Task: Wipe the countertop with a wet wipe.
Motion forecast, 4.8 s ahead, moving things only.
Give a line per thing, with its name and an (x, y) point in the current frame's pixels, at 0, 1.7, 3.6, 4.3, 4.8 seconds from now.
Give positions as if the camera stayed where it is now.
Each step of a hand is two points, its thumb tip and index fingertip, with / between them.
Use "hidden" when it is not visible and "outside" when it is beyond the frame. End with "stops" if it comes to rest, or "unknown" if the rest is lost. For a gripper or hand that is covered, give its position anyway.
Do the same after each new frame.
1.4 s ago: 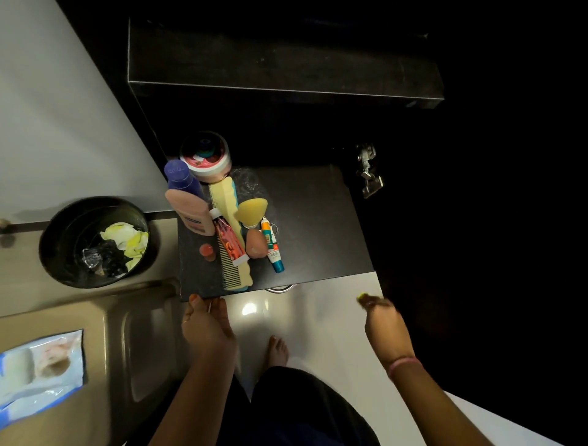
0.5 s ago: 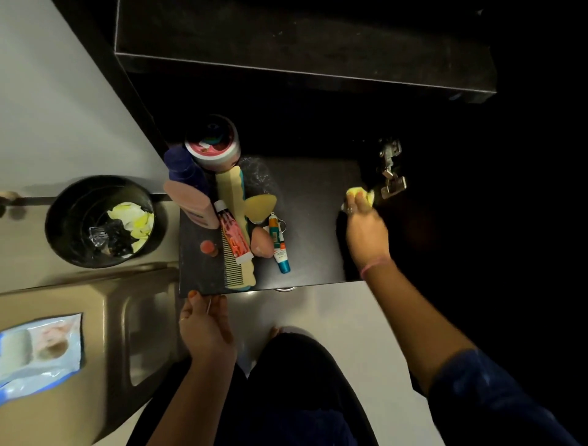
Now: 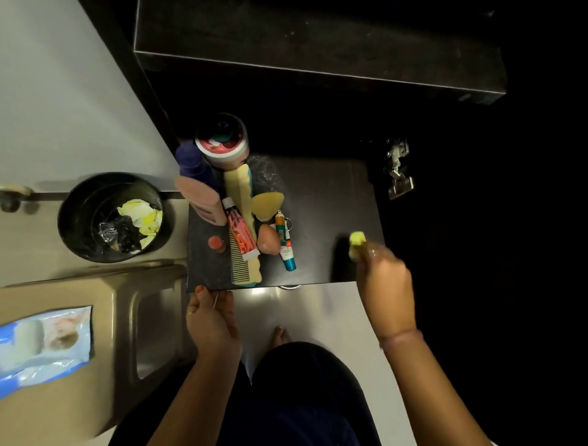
yellow wet wipe: (357, 241) (367, 266) (372, 228) (360, 210) (337, 146)
right hand: (362, 263)/(356, 258) (373, 288)/(361, 277) (369, 254)/(379, 229) (373, 216)/(368, 208) (341, 154)/(340, 149)

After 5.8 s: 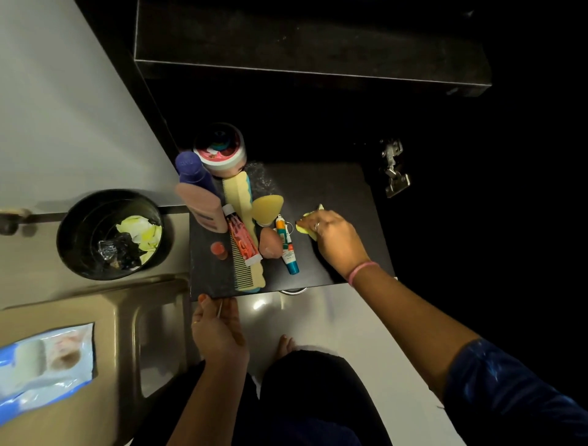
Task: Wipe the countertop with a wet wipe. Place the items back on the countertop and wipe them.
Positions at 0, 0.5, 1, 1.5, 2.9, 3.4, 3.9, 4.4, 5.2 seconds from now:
yellow wet wipe: (311, 225) (321, 269) (321, 285) outside outside stops
small rounded peach bottle: (270, 243) (270, 243) (270, 243) (270, 243) (341, 242) (390, 222) stops
small yellow bottle: (266, 209) (266, 209) (266, 209) (266, 209) (273, 192) (361, 183) (382, 206) (377, 200) (377, 200)
white tube with teal cap: (289, 257) (289, 257) (289, 257) (289, 257) (289, 257) (289, 257) (289, 257) (320, 251) (366, 240)
small green and orange tube: (282, 232) (282, 232) (282, 232) (282, 232) (282, 232) (282, 232) (282, 232) (310, 232) (347, 233)
left hand: (207, 294)/(210, 289) (207, 295)/(211, 290) (200, 307)/(203, 299) (149, 281)/(144, 259) (266, 215)/(261, 208) (372, 179)/(354, 179) (379, 215)/(374, 199) (303, 206)/(302, 186) (351, 224)/(341, 220)
right hand: (316, 235)/(302, 225) (323, 286)/(313, 268) (333, 290)/(323, 280) outside (335, 245)/(347, 239) (386, 224)/(397, 217) (369, 249)/(387, 240) (292, 251)/(302, 242) (366, 251)/(375, 246)

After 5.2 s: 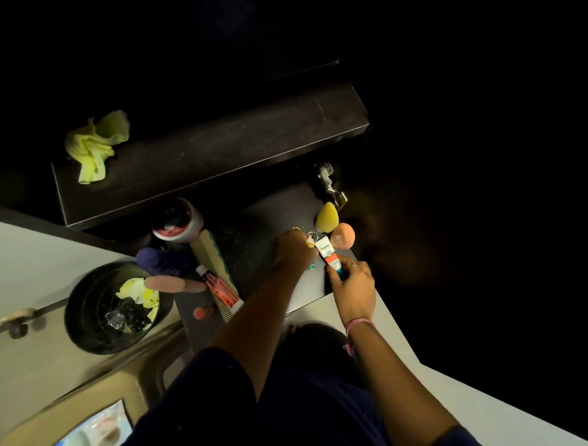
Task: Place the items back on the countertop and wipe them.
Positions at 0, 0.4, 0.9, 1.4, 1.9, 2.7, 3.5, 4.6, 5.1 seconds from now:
red tube with white cap: (221, 290) (221, 290) (220, 289) (220, 288) (219, 288) (300, 262) (303, 264) (289, 257) (289, 257)
stacked cream and teal combs: (218, 274) (218, 274) (218, 274) (216, 281) (222, 285) (297, 267) (296, 262) (294, 253) (294, 253)
orange lip balm stick: (202, 313) (202, 313) (201, 313) (200, 314) (238, 274) (294, 216) (317, 213) stops
pink lotion bottle: (175, 284) (175, 284) (175, 284) (175, 284) (175, 284) (175, 284) (175, 284) (176, 279) (197, 283)
left hand: (311, 245)/(303, 243) (307, 250)/(303, 249) (221, 291)/(228, 277) (203, 318)/(202, 310) (208, 320)/(207, 312) (293, 218)/(289, 209) (315, 211)/(310, 204) (135, 281)/(139, 247) (153, 275)/(152, 256)
right hand: (331, 264)/(339, 256) (326, 271)/(336, 261) (243, 293)/(247, 284) (211, 302)/(229, 297) (216, 306)/(226, 305) (302, 263)/(315, 252) (299, 270)/(315, 256) (162, 291)/(176, 275) (185, 299)/(199, 279)

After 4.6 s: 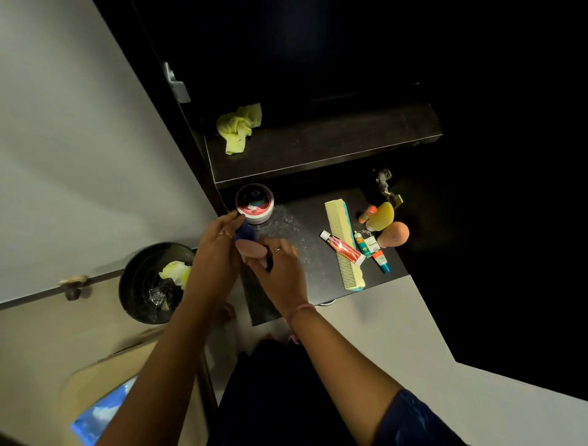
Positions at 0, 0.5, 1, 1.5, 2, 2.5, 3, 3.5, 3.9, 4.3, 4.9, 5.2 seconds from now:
pink lotion bottle: (252, 250) (269, 256) (362, 200) (371, 191) stops
dark blue bottle: (244, 232) (241, 233) (321, 206) (329, 196) (324, 201) (332, 202) (332, 186) hidden hidden hidden (369, 167) (369, 167)
round pink and white jar: (254, 203) (254, 203) (254, 203) (254, 203) (254, 203) (254, 203) (250, 201) (273, 198) (290, 195) (330, 186) stops
left hand: (235, 240)/(238, 214) (246, 239)/(245, 224) (324, 214)/(322, 196) (336, 195)/(331, 177) (332, 201)/(322, 181) (332, 205)/(324, 185) (286, 208)/(276, 217) unknown
right hand: (248, 254)/(257, 244) (267, 263)/(277, 250) (370, 200)/(376, 183) (381, 183)/(390, 174) (374, 187)/(382, 181) (356, 194)/(359, 169) (338, 173)/(349, 177) unknown

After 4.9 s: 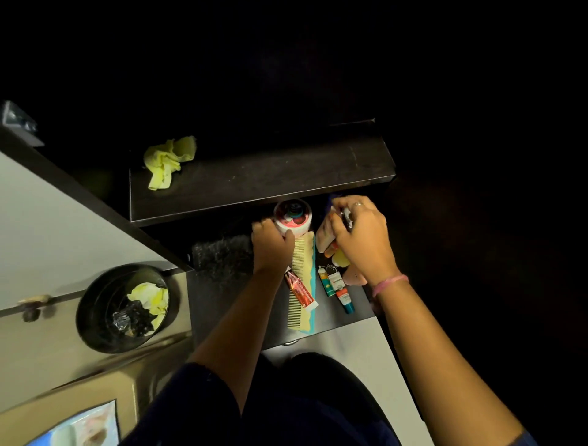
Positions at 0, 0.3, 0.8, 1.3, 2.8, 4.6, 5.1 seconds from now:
yellow wet wipe: (167, 161) (167, 161) (167, 161) (167, 161) hidden (198, 316) (209, 386)
red tube with white cap: (300, 290) (299, 287) (312, 281) stops
stacked cream and teal combs: (302, 280) (304, 280) (311, 279) (313, 287) (282, 296) stops
left hand: (288, 232)/(274, 230) (297, 289)/(289, 289) (316, 288)/(298, 277) (307, 302)/(297, 293) (183, 358)/(184, 350) (184, 361)/(189, 360) (180, 370)/(191, 363)
right hand: (336, 209)/(336, 199) (343, 251)/(338, 241) (343, 256)/(335, 248) (211, 170)/(204, 155) (213, 236)/(215, 237) (215, 334)/(195, 330) (215, 397)/(203, 389)

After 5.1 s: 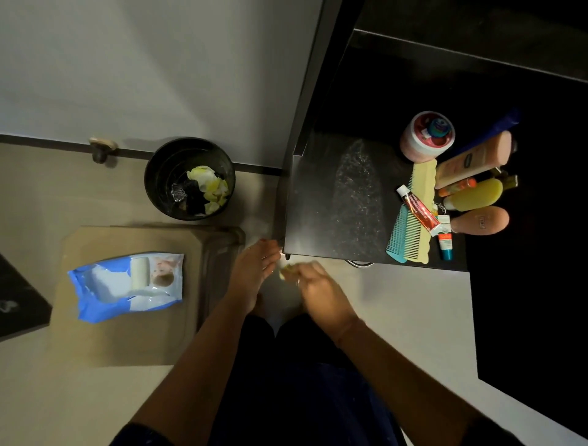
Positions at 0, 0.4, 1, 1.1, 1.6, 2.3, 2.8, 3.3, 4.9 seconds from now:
yellow wet wipe: (288, 272) (378, 154) (333, 244) (333, 251) (315, 209) (308, 212) (387, 135) (341, 285) (386, 239)
left hand: (265, 247)/(277, 245) (286, 223)/(288, 240) (285, 219)/(289, 223) stops
right hand: (295, 283)/(282, 273) (384, 173)/(372, 157) (350, 264)/(328, 250) (354, 261)/(331, 252) (334, 225)/(314, 213) (318, 227)/(306, 212) (397, 148)/(389, 135) (350, 296)/(336, 284) (387, 252)/(389, 232)

